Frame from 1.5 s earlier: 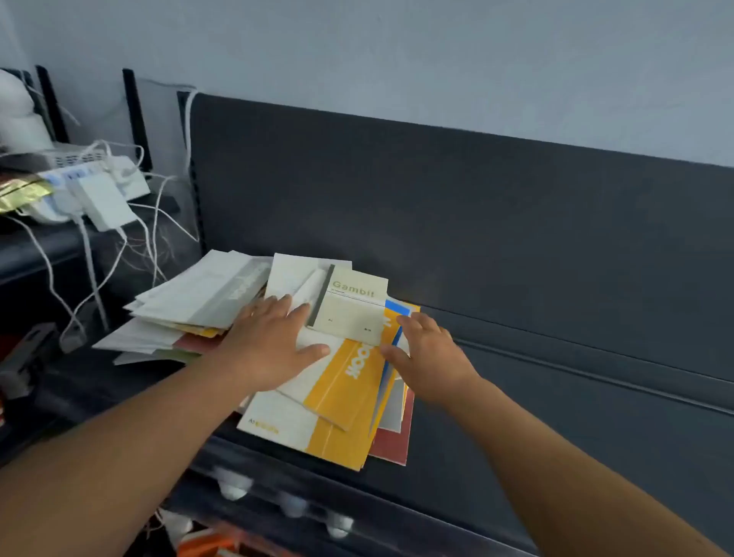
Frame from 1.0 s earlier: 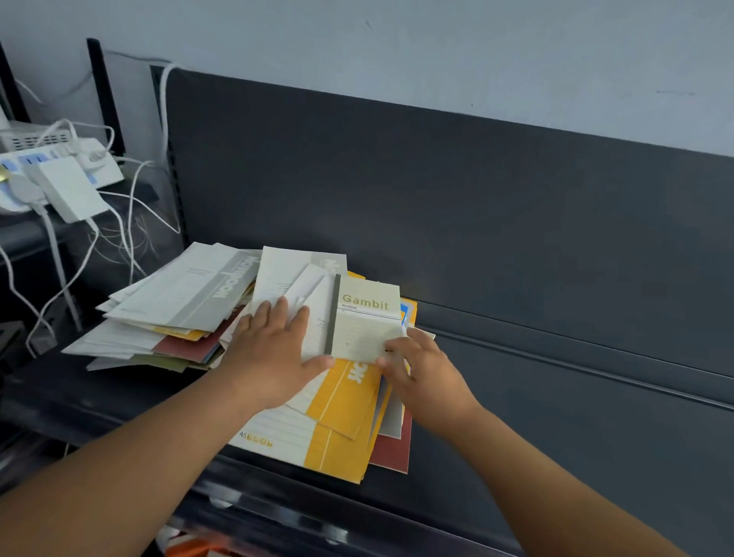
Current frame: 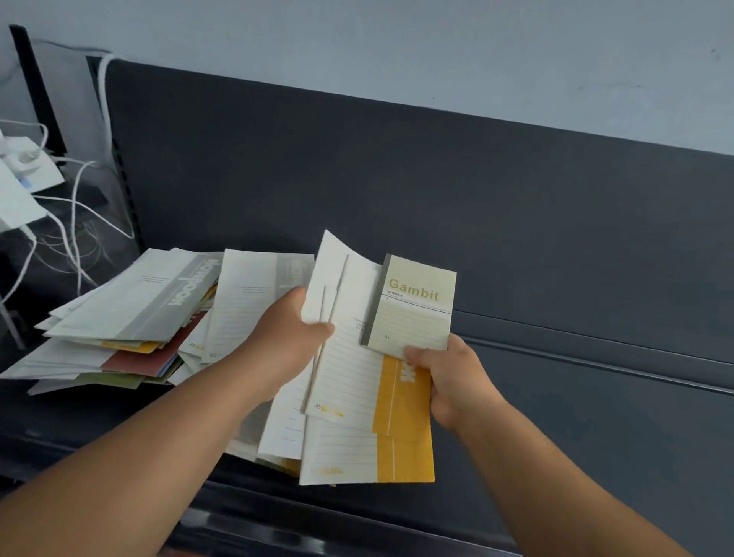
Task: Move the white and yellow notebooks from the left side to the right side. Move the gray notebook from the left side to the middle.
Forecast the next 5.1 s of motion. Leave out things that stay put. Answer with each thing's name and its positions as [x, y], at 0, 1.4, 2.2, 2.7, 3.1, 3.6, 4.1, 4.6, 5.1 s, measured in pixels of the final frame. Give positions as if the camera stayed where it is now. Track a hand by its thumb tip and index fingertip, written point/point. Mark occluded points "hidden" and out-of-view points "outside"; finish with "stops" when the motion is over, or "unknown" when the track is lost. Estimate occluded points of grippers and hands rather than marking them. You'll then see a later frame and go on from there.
small beige Gambit notebook: [411, 309] [697, 388] outside outside outside outside outside outside hidden
white and blue notebook: [315, 339] [578, 404] [546, 419] stops
white and yellow notebooks: [367, 388] [622, 449] [707, 441] outside outside [703, 435] stops
left hand: [328, 317]/[322, 286] [571, 365]/[562, 378] [686, 436]/[699, 457] outside outside outside outside outside [603, 555]/[532, 465]
right hand: [401, 353]/[410, 335] [685, 431]/[691, 409] outside outside outside outside outside outside [664, 500]/[632, 434]

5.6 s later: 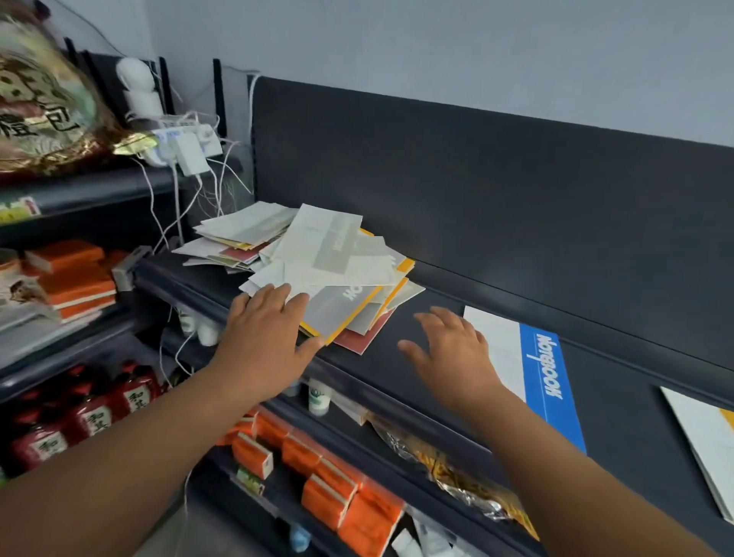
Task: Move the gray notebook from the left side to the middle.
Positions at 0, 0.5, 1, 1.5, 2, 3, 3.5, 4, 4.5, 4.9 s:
small white and gray notebook: [319, 238] [319, 238] [319, 238] [321, 232] [322, 207] [344, 248] [335, 191] [358, 181] [349, 168] [386, 259]
small white and gray notebook: [358, 262] [358, 262] [358, 262] [364, 243] [368, 267] [352, 286] [366, 204] [344, 233] [364, 212] [407, 293]
large white and gray notebook: [321, 304] [321, 304] [321, 304] [321, 304] [321, 304] [321, 304] [321, 304] [321, 304] [321, 304] [360, 347]
white and yellow notebooks: hidden [325, 370] [325, 370] [325, 370] [325, 370] [325, 370] [325, 370] [325, 370] [325, 370] [303, 350]
left hand: [326, 328]/[309, 282] [326, 250]/[318, 221] [334, 279]/[331, 241] [328, 275]/[331, 234] [292, 217]/[312, 196] [303, 235]/[303, 236] [301, 186]/[308, 188] [330, 190]/[338, 189] [321, 192]/[328, 183] [350, 285]/[342, 256]
right hand: [402, 337]/[415, 309] [361, 254]/[378, 241] [370, 270]/[392, 260] [357, 258]/[360, 250] [408, 256]/[405, 255] [383, 260]/[377, 249] [403, 183]/[383, 172] [347, 198]/[346, 182] [372, 216]/[378, 223] [414, 297]/[419, 290]

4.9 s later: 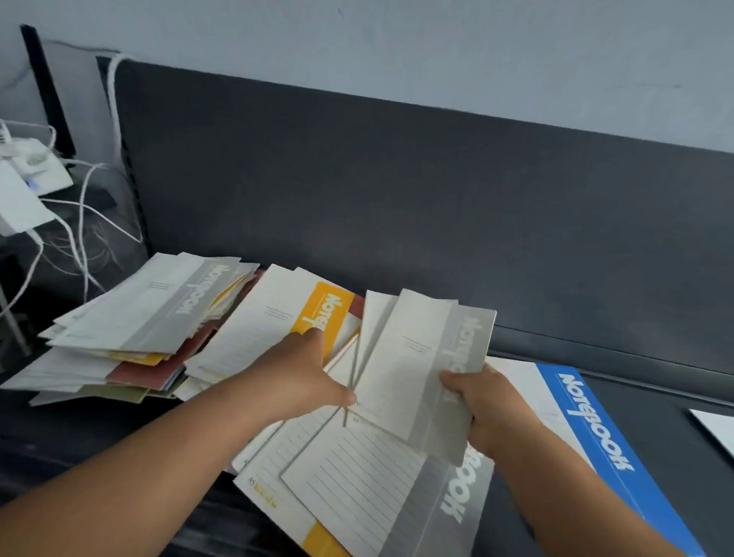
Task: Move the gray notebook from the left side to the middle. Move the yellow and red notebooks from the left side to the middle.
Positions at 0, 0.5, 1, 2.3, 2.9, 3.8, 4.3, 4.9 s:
small white and gray notebook: [376, 322] [400, 316] [482, 298] [618, 380] outside outside outside hidden
small white and gray notebook: [424, 373] [435, 375] [526, 350] [658, 439] outside outside outside outside
large white and gray notebook: [384, 477] [385, 479] [404, 388] [590, 460] stops
white and yellow notebooks: [281, 477] [296, 495] [338, 332] [474, 364] outside outside outside hidden
left hand: [359, 396]/[323, 338] [364, 417]/[350, 382] [383, 341]/[367, 310] [479, 336]/[472, 331] outside outside outside/[706, 400] [398, 468]/[353, 388]
right hand: [436, 378]/[438, 364] [447, 379]/[454, 370] [537, 358]/[545, 342] [692, 456]/[685, 428] outside outside outside [511, 454]/[505, 394]

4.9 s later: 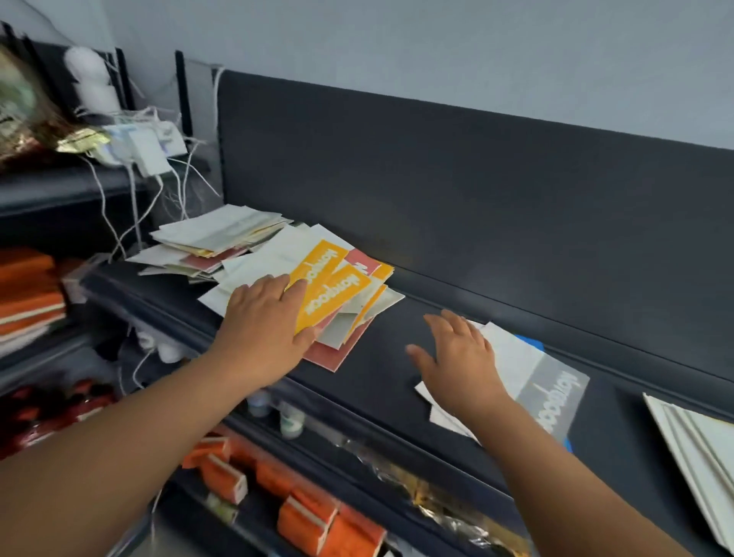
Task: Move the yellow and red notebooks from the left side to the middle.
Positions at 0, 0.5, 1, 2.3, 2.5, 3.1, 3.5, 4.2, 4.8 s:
white and yellow notebooks: [300, 276] [300, 276] [304, 294] [365, 307] [390, 307] [566, 399] [660, 434] [732, 451] outside
white and red notebook: [350, 255] [350, 255] [350, 255] [348, 269] [362, 271] [507, 315] [517, 333] [496, 379] [496, 379]
left hand: [320, 320]/[305, 270] [264, 287]/[253, 253] [286, 296]/[280, 261] [278, 257]/[286, 235] [298, 249]/[311, 255] [441, 299]/[445, 313] [463, 316]/[482, 327] [644, 432]/[672, 438] outside
right hand: [409, 341]/[426, 310] [337, 304]/[355, 305] [325, 291]/[341, 304] [356, 300]/[365, 292] [380, 301]/[388, 293] [596, 416]/[610, 404] [717, 462]/[718, 454] outside outside

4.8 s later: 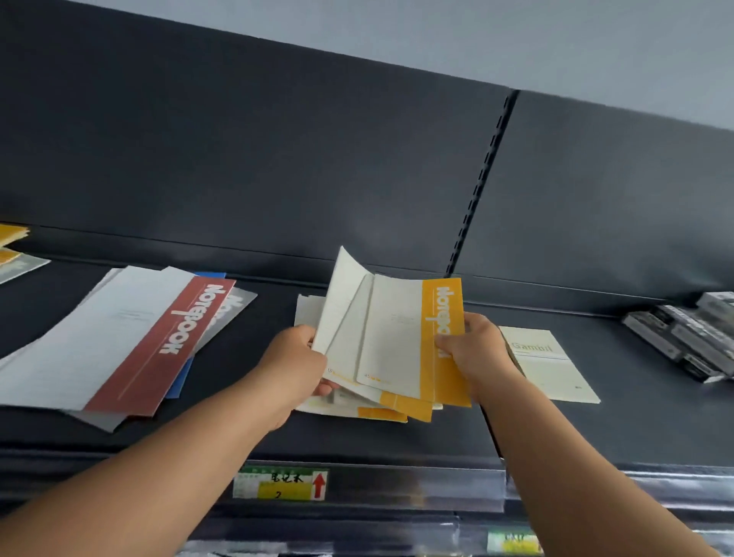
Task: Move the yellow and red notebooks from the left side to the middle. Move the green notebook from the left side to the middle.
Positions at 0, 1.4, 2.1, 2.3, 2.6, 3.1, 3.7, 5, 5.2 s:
white and yellow notebooks: [392, 339] [349, 331] stops
white and olive green notebook: outside outside outside outside outside outside outside outside [80, 317]
left hand: [312, 359]/[337, 347] outside outside outside outside outside outside outside outside
right hand: [438, 335]/[443, 317] outside/[9, 281] outside outside outside outside outside [74, 279]/[88, 272] [159, 292]/[170, 283]

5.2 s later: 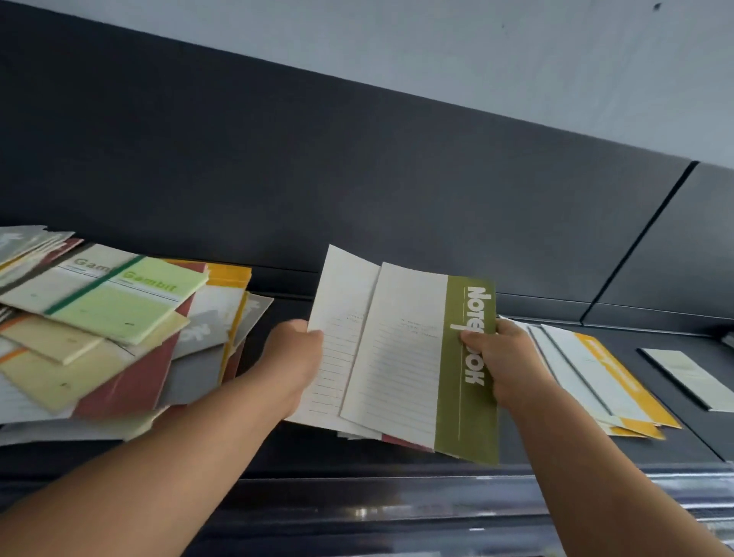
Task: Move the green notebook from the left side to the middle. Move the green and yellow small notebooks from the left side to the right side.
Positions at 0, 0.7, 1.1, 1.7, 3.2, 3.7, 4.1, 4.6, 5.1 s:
white and olive green notebook: [407, 358] [396, 371] stops
small green and yellow notebooks: [103, 312] [103, 312] [103, 312] [149, 307] [173, 334] [175, 338] [175, 327] [256, 306] [522, 380]
left hand: [313, 330]/[330, 337] [306, 346]/[281, 308] [135, 332]/[95, 290] [117, 344]/[107, 304] [98, 302]/[81, 310] [130, 302]/[104, 294] [125, 300]/[107, 283] [208, 282]/[192, 258] [518, 341]/[520, 346]
right hand: [461, 334]/[463, 326] [381, 335]/[392, 303] [234, 328]/[251, 295] [147, 301]/[189, 288] [171, 339]/[201, 301] [148, 345]/[155, 312] [165, 321]/[185, 282] [257, 311]/[265, 300] [574, 404]/[573, 392]

